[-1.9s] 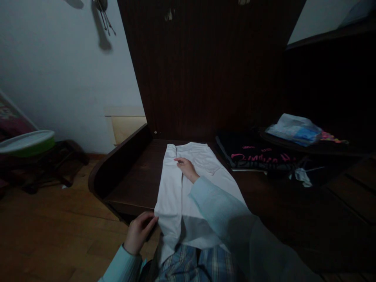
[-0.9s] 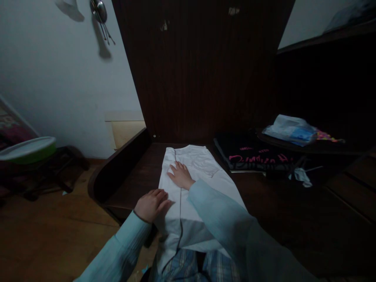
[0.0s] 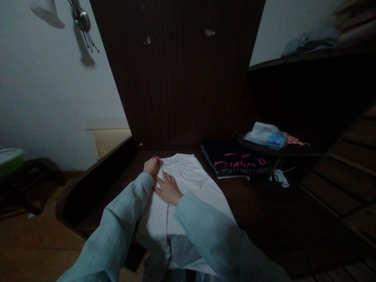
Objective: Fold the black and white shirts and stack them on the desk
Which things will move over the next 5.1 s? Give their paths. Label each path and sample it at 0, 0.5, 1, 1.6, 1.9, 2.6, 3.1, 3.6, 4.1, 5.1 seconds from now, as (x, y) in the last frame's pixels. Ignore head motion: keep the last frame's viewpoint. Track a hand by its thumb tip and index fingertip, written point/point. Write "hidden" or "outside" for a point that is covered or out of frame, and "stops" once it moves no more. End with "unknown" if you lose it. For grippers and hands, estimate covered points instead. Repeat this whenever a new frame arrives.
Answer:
white shirt: (180, 193) (178, 198) (178, 203) (184, 206) (183, 205) (181, 205) (175, 206) (179, 206) (178, 207) (174, 210)
left hand: (159, 162)/(159, 162) (161, 166)/(160, 161) (165, 162)/(164, 159) (170, 173)/(164, 167) (171, 178)/(177, 173) (171, 180)/(179, 177) (175, 171)/(177, 166) (174, 166)/(173, 157) (175, 165)/(174, 156) (171, 162)/(170, 154)
right hand: (154, 187)/(156, 178) (154, 187)/(157, 179) (163, 181)/(162, 176) (199, 171)/(198, 165) (199, 176)/(199, 176) (189, 175)/(185, 172) (178, 186)/(175, 183) (191, 194)/(188, 188) (225, 227)/(224, 230) outside

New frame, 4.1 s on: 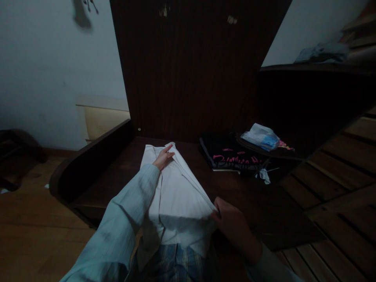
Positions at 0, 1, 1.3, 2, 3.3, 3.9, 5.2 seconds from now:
right hand: (217, 212)/(216, 214) outside/(171, 277) (188, 193)/(185, 188) (185, 160)/(183, 157) (180, 160)/(178, 156) (172, 167)/(174, 159) (171, 161)/(169, 160)

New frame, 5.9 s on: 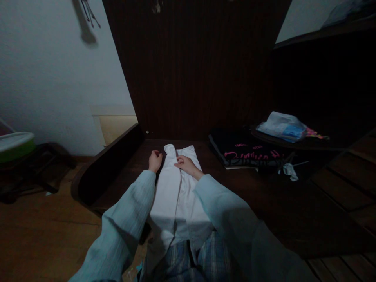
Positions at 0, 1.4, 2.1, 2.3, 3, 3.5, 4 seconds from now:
left hand: (161, 154)/(160, 152) (164, 162)/(164, 158) (162, 162)/(164, 160) (161, 162)/(163, 160) (161, 151)/(162, 152) (163, 159)/(164, 157) (158, 153)/(161, 154)
right hand: (175, 166)/(176, 162) (174, 165)/(173, 162) (174, 167)/(170, 164) (173, 167)/(170, 167) (175, 174)/(171, 172) (176, 177)/(171, 176) (176, 177)/(172, 176)

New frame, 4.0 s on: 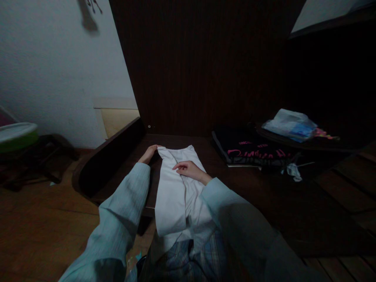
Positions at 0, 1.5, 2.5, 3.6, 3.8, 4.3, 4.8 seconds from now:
white shirt: (183, 194) (184, 195) (184, 195) (183, 190) (184, 189) (181, 184) (182, 182)
left hand: (159, 148)/(163, 149) (162, 146)/(163, 147) (162, 148)/(161, 144) (174, 155)/(175, 156) (182, 173)/(183, 163) (183, 161)/(181, 151) (175, 169)/(173, 166)
right hand: (177, 172)/(173, 171) (177, 171)/(174, 170) (178, 165)/(175, 162) (181, 158)/(181, 152) (183, 154)/(184, 148) (183, 175)/(184, 164) (182, 169)/(183, 158)

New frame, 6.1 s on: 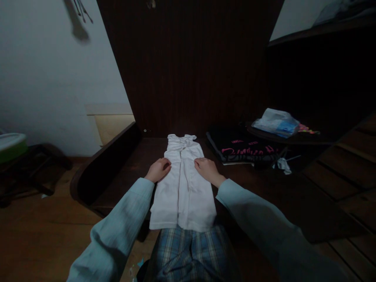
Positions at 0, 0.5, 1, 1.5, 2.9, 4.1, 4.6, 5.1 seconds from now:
white shirt: (183, 180) (184, 172) (187, 173) stops
left hand: (170, 167)/(171, 166) (177, 165)/(174, 157) (184, 196)/(184, 190) (197, 201)/(196, 199) (194, 202)/(194, 205) (194, 209)/(197, 202) (186, 207)/(189, 207) (180, 209)/(183, 205)
right hand: (196, 163)/(194, 165) (193, 165)/(193, 156) (208, 196)/(208, 191) (217, 199)/(215, 201) (220, 202)/(214, 199) (221, 203)/(217, 203) (221, 204)/(216, 204) (211, 202)/(208, 202)

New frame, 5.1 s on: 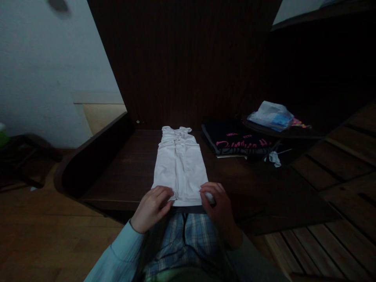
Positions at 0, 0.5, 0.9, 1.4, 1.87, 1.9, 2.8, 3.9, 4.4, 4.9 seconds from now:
left hand: (172, 201)/(175, 197) (157, 185)/(158, 184) (137, 183)/(137, 182) (136, 191)/(142, 186) (136, 195)/(141, 186) (136, 194)/(141, 186) (127, 185)/(128, 183) (149, 188)/(147, 181) (178, 205)/(179, 191) (171, 208)/(177, 203)
right hand: (202, 194)/(199, 194) (172, 201)/(169, 197) (166, 202)/(165, 204) (164, 203)/(163, 205) (164, 204)/(163, 205) (164, 204)/(163, 205) (162, 207)/(162, 207) (162, 204)/(160, 207) (186, 186)/(186, 188) (172, 187)/(177, 184)

